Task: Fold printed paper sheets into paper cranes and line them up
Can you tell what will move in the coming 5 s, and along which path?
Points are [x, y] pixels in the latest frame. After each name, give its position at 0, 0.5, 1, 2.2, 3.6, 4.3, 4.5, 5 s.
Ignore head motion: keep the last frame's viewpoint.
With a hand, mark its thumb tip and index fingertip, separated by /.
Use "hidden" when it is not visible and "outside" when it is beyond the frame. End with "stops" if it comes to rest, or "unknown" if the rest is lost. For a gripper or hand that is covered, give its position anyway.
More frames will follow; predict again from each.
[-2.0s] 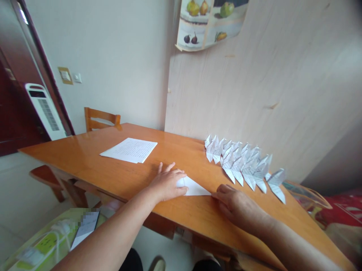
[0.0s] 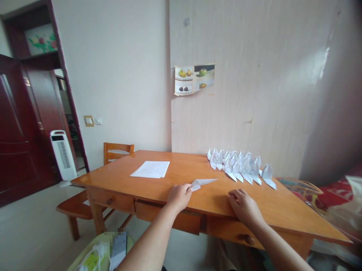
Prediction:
folded white paper: [200, 184] [200, 183] [201, 184] [193, 194] [197, 195] [202, 194] [204, 194] [207, 195]
right hand: [230, 196]/[228, 197] [217, 190]/[217, 186] [207, 178]/[205, 179] [202, 193]/[196, 196] [204, 194]/[209, 194] [204, 195]/[206, 205] [207, 194]/[206, 201] [210, 195]/[204, 190]

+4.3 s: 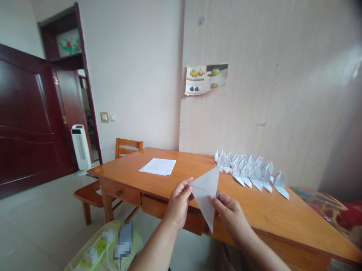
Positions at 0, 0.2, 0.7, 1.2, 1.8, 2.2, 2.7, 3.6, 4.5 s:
folded white paper: [207, 194] [209, 195] [212, 196] [211, 198] [212, 199] [214, 198] [210, 191] [204, 186] [211, 196]
left hand: [194, 186]/[191, 180] [197, 189]/[195, 180] [200, 196]/[199, 184] [199, 197]/[198, 185] [194, 193]/[195, 189] [196, 197]/[199, 190] [197, 198]/[200, 192] [196, 198]/[196, 197] [205, 208]/[207, 201]
right hand: [209, 196]/[211, 206] [213, 195]/[211, 202] [215, 197]/[209, 191] [216, 206]/[205, 196] [213, 229]/[202, 205] [207, 207]/[205, 211] [208, 206]/[199, 203] [212, 199]/[214, 204] [217, 195]/[215, 190]

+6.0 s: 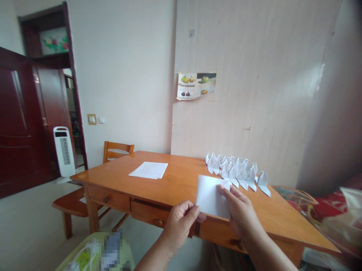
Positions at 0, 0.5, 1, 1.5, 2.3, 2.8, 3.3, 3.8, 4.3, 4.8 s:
folded white paper: [213, 196] [211, 197] [201, 195] [202, 196] [205, 198] [207, 199] [204, 199] [200, 199] [200, 198] [203, 199]
left hand: [200, 207]/[202, 217] [196, 203]/[199, 215] [186, 190]/[186, 198] [189, 188]/[188, 190] [201, 200]/[204, 196] [202, 201]/[205, 199] [202, 201]/[206, 195] [202, 201]/[203, 197] stops
right hand: [221, 187]/[218, 188] [220, 188]/[216, 187] [217, 191]/[217, 200] [216, 198]/[219, 205] [217, 200]/[220, 206] [217, 195]/[220, 202] [204, 190]/[200, 185] [202, 194]/[198, 191] [201, 194]/[197, 191] [207, 192]/[203, 191]

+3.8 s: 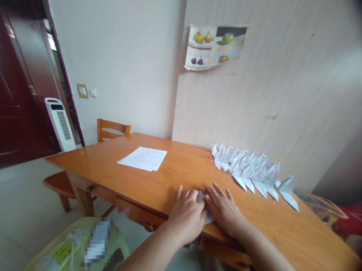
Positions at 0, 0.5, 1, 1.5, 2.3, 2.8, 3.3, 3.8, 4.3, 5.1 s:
left hand: [208, 210]/[209, 203] [207, 209]/[209, 202] [207, 209]/[209, 205] [208, 210]/[209, 205] [192, 203]/[197, 195] [187, 200]/[196, 199] [188, 199]/[194, 199] [194, 202]/[193, 200] [201, 209]/[194, 199] [200, 208]/[193, 199]
right hand: [207, 199]/[202, 192] [207, 199]/[201, 193] [214, 197]/[208, 192] [220, 190]/[216, 181] [208, 205]/[201, 191] [206, 207]/[196, 196] [202, 207]/[193, 200] [206, 217]/[197, 213] [214, 232]/[201, 223] [214, 230]/[203, 222]

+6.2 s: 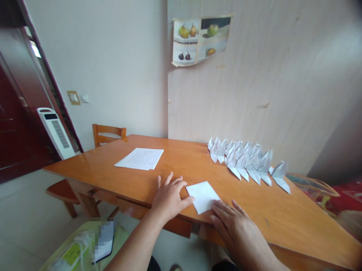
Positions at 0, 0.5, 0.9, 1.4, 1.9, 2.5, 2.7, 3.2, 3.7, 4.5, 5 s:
folded white paper: [203, 196] [203, 196] [205, 193] [205, 192] [207, 195] [201, 197] [200, 196] [200, 197] [200, 196] [195, 197] [195, 198]
left hand: [194, 200]/[189, 188] [195, 199]/[190, 189] [203, 208]/[207, 205] [195, 198]/[200, 198] [225, 222]/[218, 207] [196, 213]/[202, 207] [206, 217]/[206, 204] [195, 211]/[201, 200] [198, 206]/[201, 204] [179, 201]/[186, 204] [179, 208]/[187, 209]
right hand: [215, 218]/[209, 208] [215, 218]/[209, 207] [213, 217]/[208, 206] [230, 199]/[223, 193] [235, 196]/[229, 193] [227, 207]/[219, 200] [226, 210]/[215, 201] [216, 210]/[208, 200] [221, 210]/[210, 202] [213, 208]/[204, 204] [208, 200]/[205, 205]

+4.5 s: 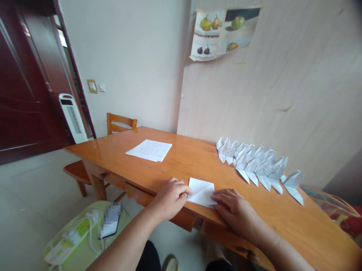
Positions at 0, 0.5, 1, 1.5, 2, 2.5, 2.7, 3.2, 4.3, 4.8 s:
left hand: [185, 194]/[192, 198] [184, 200]/[192, 202] [185, 202]/[190, 203] [192, 201]/[190, 203] [194, 196]/[190, 201] [193, 196]/[190, 200] [193, 197]/[190, 201] [192, 197]/[189, 201] [191, 197]/[190, 200] [185, 193]/[189, 200]
right hand: [218, 206]/[209, 200] [214, 197]/[210, 202] [211, 191]/[212, 199] [210, 189]/[213, 199] [210, 191]/[214, 199] [211, 191]/[216, 201] [211, 192]/[217, 200] [211, 193]/[217, 201] [210, 192]/[210, 197] [211, 192]/[210, 197]

